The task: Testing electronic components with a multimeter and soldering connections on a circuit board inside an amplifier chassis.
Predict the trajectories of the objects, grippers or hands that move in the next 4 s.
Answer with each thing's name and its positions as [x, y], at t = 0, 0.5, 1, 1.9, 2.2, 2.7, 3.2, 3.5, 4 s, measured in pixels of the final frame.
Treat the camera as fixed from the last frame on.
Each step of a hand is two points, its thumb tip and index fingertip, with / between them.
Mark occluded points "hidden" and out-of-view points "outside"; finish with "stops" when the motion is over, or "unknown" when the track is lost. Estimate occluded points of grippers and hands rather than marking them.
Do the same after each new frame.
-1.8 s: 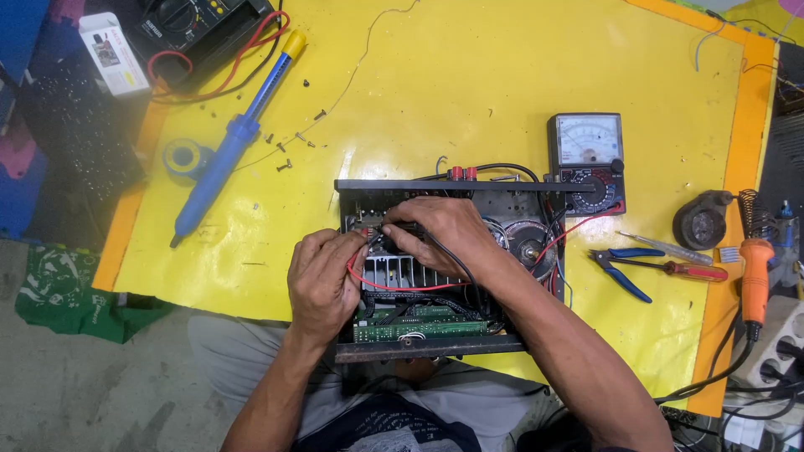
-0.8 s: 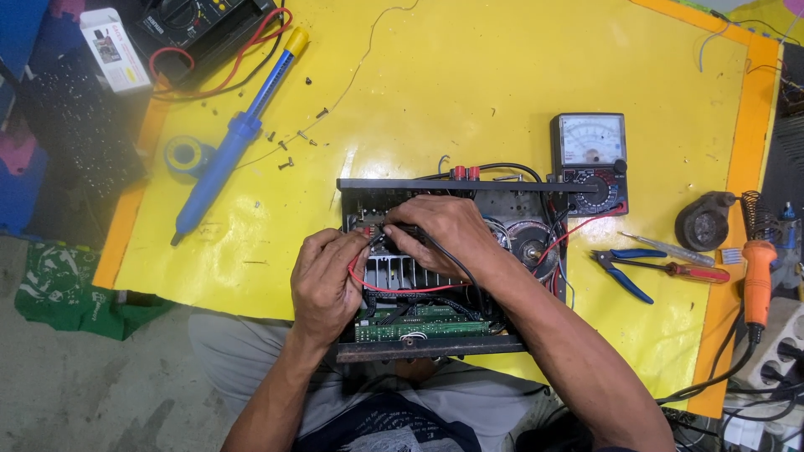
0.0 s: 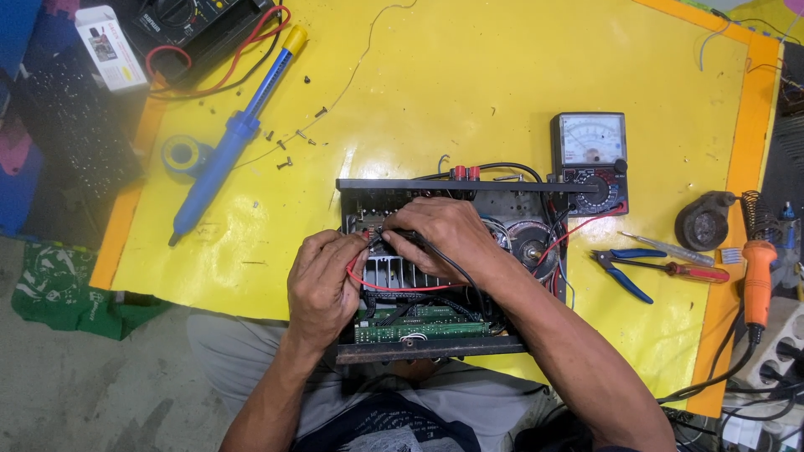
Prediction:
red multimeter probe: [363, 239] [364, 239] [364, 239] [377, 233] [423, 231] [440, 239] [438, 232] [445, 235] [454, 235]
black multimeter probe: [401, 234] [401, 234] [400, 235] [437, 221] [516, 237] [506, 249] [491, 245] stops
left hand: [364, 250]/[368, 244] [363, 252]/[367, 245] [363, 252]/[367, 246] [380, 252]/[385, 244] [419, 246]/[429, 237] [444, 243]/[452, 235] [447, 236]/[454, 229] [452, 242]/[455, 234] [453, 244]/[454, 240]
right hand: [385, 234]/[384, 230] [386, 233]/[383, 228] [386, 235]/[386, 233] [427, 223]/[410, 218] [494, 230]/[487, 224] [483, 251]/[481, 244] [472, 241]/[475, 239] stops

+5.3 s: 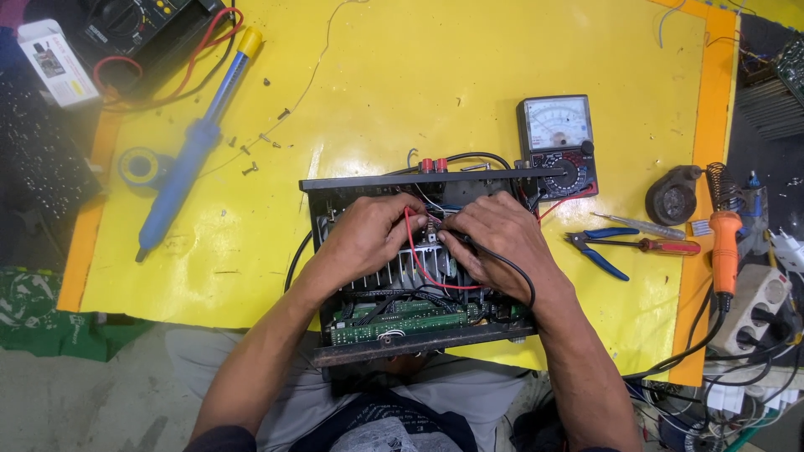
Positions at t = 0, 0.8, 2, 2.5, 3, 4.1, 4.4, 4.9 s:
black multimeter probe: [459, 236] [457, 234] [454, 233] [465, 231] [493, 207] [477, 206] stops
right hand: [440, 233]/[445, 231] [441, 234]/[444, 230] [439, 234]/[443, 230] [448, 227]/[448, 222] [472, 201]/[474, 207] [462, 209]/[459, 206] stops

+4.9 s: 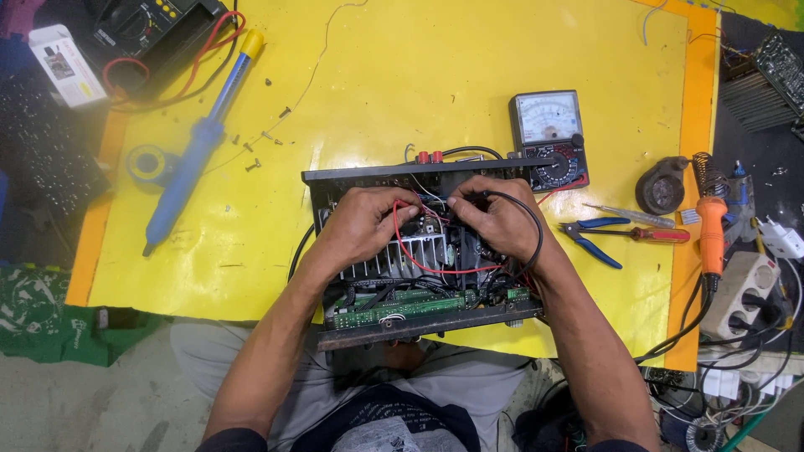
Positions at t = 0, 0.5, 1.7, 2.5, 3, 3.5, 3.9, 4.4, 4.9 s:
red multimeter probe: [402, 203] [402, 204] [400, 204] [399, 205] [408, 225] [408, 227] stops
black multimeter probe: [471, 196] [471, 196] [473, 195] [474, 196] [478, 201] [472, 212] stops
left hand: [412, 208]/[420, 203] [413, 206]/[421, 203] [411, 206]/[421, 201] [410, 206]/[420, 202] [414, 223]/[422, 218] [412, 227]/[423, 219] [411, 232]/[421, 224] stops

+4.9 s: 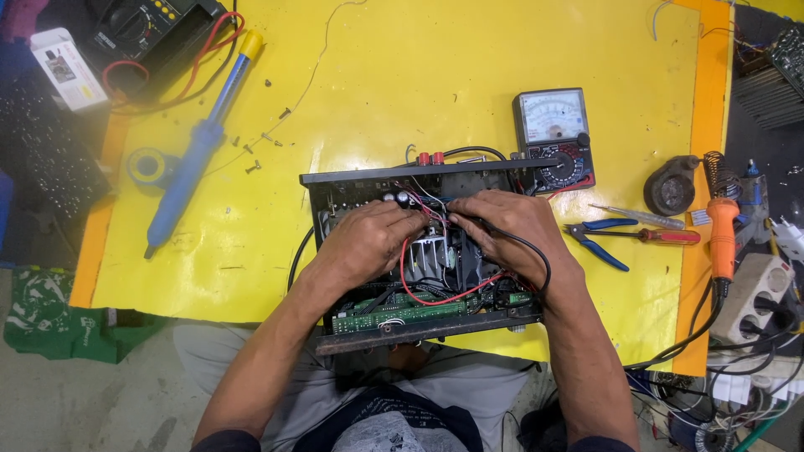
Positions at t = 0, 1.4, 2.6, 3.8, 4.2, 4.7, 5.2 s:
red multimeter probe: [410, 235] [388, 230] [394, 230] [375, 230] stops
black multimeter probe: [472, 220] [451, 234] [450, 232] stops
left hand: [406, 235]/[422, 225] [391, 236]/[397, 228] [398, 236]/[403, 231] [378, 236]/[383, 229] stops
right hand: [453, 216]/[450, 211] [430, 234]/[429, 227] [432, 226]/[431, 223] stops

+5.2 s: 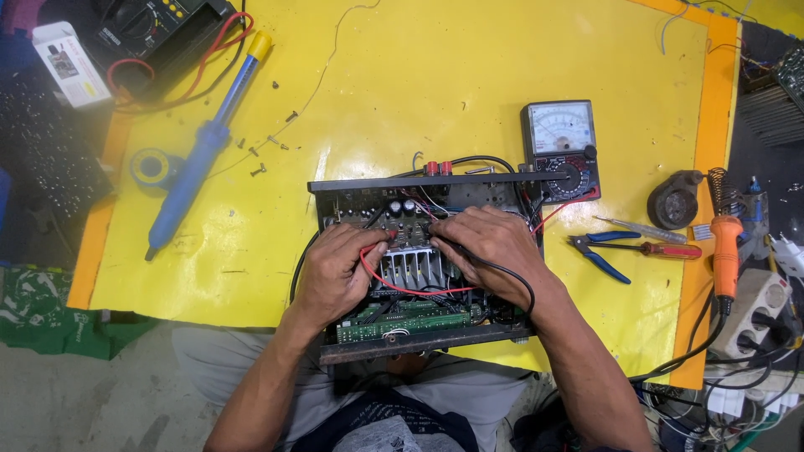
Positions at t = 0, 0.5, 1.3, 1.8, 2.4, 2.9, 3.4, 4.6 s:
red multimeter probe: [382, 240] [376, 234] [377, 234] [377, 231] [376, 238] [375, 246] [374, 249] [564, 250]
black multimeter probe: [452, 245] [451, 243] [451, 243] [452, 244] [451, 241] [450, 236] [448, 237] [526, 303]
thin solder wire strand: [318, 83] [318, 83] [318, 83] [318, 83] [318, 83] [318, 83] [318, 83] [336, 45]
left hand: [382, 244]/[389, 238] [379, 240]/[385, 233] [378, 239]/[386, 230] [376, 240]/[384, 231] [377, 240]/[383, 234] [375, 240]/[381, 235] [375, 244]/[384, 236] [327, 63]/[332, 50]
right hand: [434, 238]/[433, 235] [434, 239]/[433, 236] [434, 240]/[432, 234] [434, 240]/[433, 233] [434, 240]/[433, 233] [435, 243]/[433, 236] [432, 247]/[431, 238] [486, 302]/[474, 290]

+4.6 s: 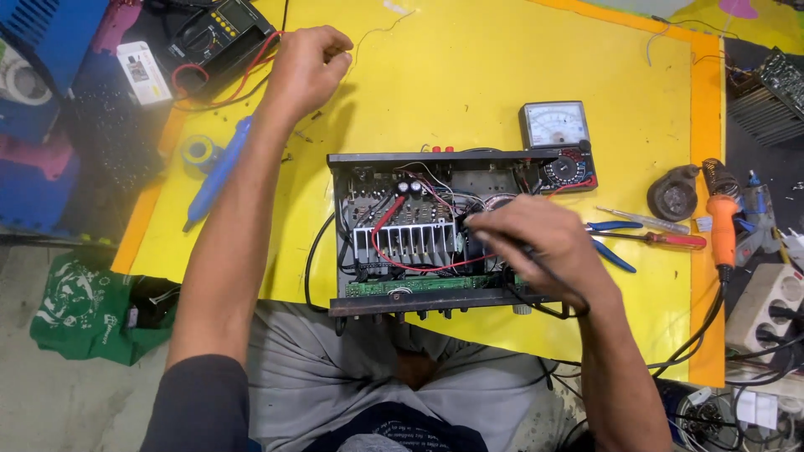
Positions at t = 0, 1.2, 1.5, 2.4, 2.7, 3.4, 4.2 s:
open black amplifier chassis: [440, 234] [440, 234] [440, 234] [441, 225] [443, 205] [446, 187] [442, 193]
black multimeter probe: [518, 246] [606, 240] [574, 233] stops
thin solder wire strand: [356, 53] [325, 61] [319, 97] [300, 207] [289, 204] [296, 210] [252, 200]
left hand: [346, 55]/[350, 46] [318, 71]/[330, 57] [321, 168]/[332, 167] [299, 265]/[313, 257] [292, 244]/[312, 241] [334, 249]/[354, 246] [294, 249]/[292, 236]
right hand: [479, 239]/[468, 226] [600, 256]/[619, 217] [521, 297]/[533, 261] [494, 292]/[552, 264] [488, 276]/[556, 256] [511, 245]/[565, 210] [453, 276]/[494, 246]

